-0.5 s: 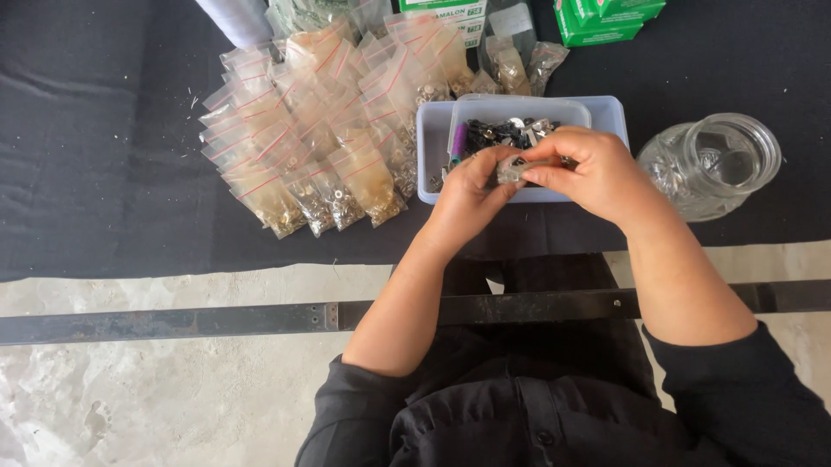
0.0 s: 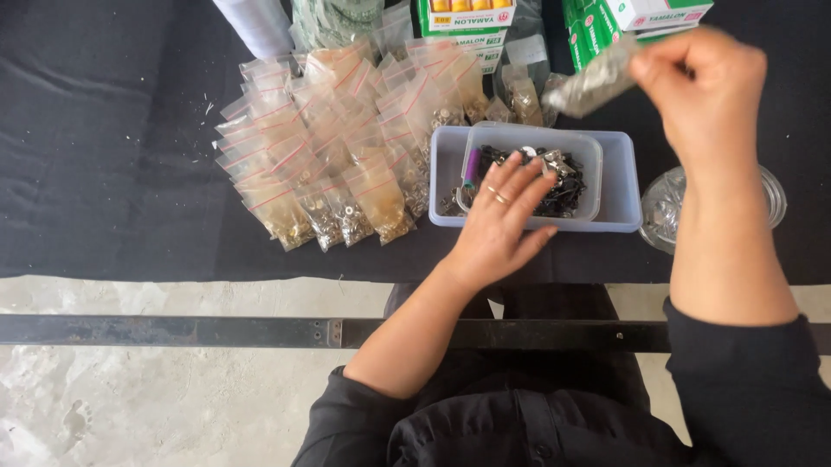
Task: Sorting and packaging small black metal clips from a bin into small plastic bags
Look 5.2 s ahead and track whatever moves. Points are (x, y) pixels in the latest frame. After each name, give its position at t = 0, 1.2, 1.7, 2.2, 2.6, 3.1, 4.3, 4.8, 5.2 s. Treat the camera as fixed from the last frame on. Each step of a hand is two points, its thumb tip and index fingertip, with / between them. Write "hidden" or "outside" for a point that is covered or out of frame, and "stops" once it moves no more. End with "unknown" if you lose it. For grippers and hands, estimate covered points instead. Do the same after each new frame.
small clear bag of dark metal parts: (591, 83) (488, 72) (489, 78) stops
small clear bag of silver clips: (496, 112) (496, 112) (496, 112) (516, 102) (540, 87) (567, 231) (555, 193) (551, 184) (545, 190)
small metal clip: hidden hidden hidden hidden hidden hidden (647, 199) (567, 164) hidden
left hand: (553, 226)/(551, 177) (572, 245)/(582, 206) (575, 243)/(585, 208) (571, 237)/(579, 204) (536, 212)/(533, 170) (562, 251)/(572, 198) (563, 218)/(556, 184) (562, 206)/(564, 173) (556, 208)/(559, 172)
right hand: (635, 58)/(640, 60) (493, 61)/(502, 40) (503, 117)/(489, 105) (515, 104)/(514, 100) (554, 68)/(558, 67) (581, 260)/(578, 252) (645, 205)/(641, 190) (569, 174)/(572, 168) (566, 201)/(557, 181)

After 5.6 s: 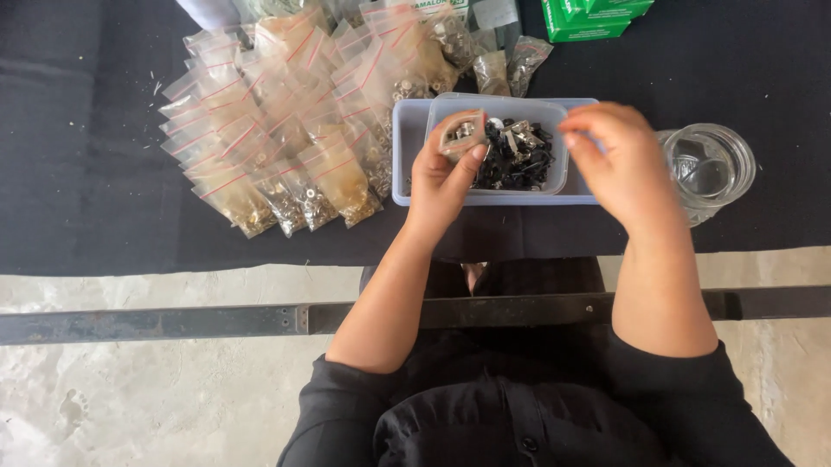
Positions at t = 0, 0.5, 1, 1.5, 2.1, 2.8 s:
small clear bag of silver clips: (462, 135) (406, 129) (415, 131) (417, 133) stops
left hand: (479, 148)/(475, 118) (425, 137)/(408, 109) (433, 140)/(419, 111) (433, 142)/(419, 112) stops
right hand: (571, 137)/(564, 127) (513, 156)/(492, 150) (524, 149)/(515, 140) (529, 143)/(501, 161) (512, 146)/(493, 158) (518, 146)/(521, 150)

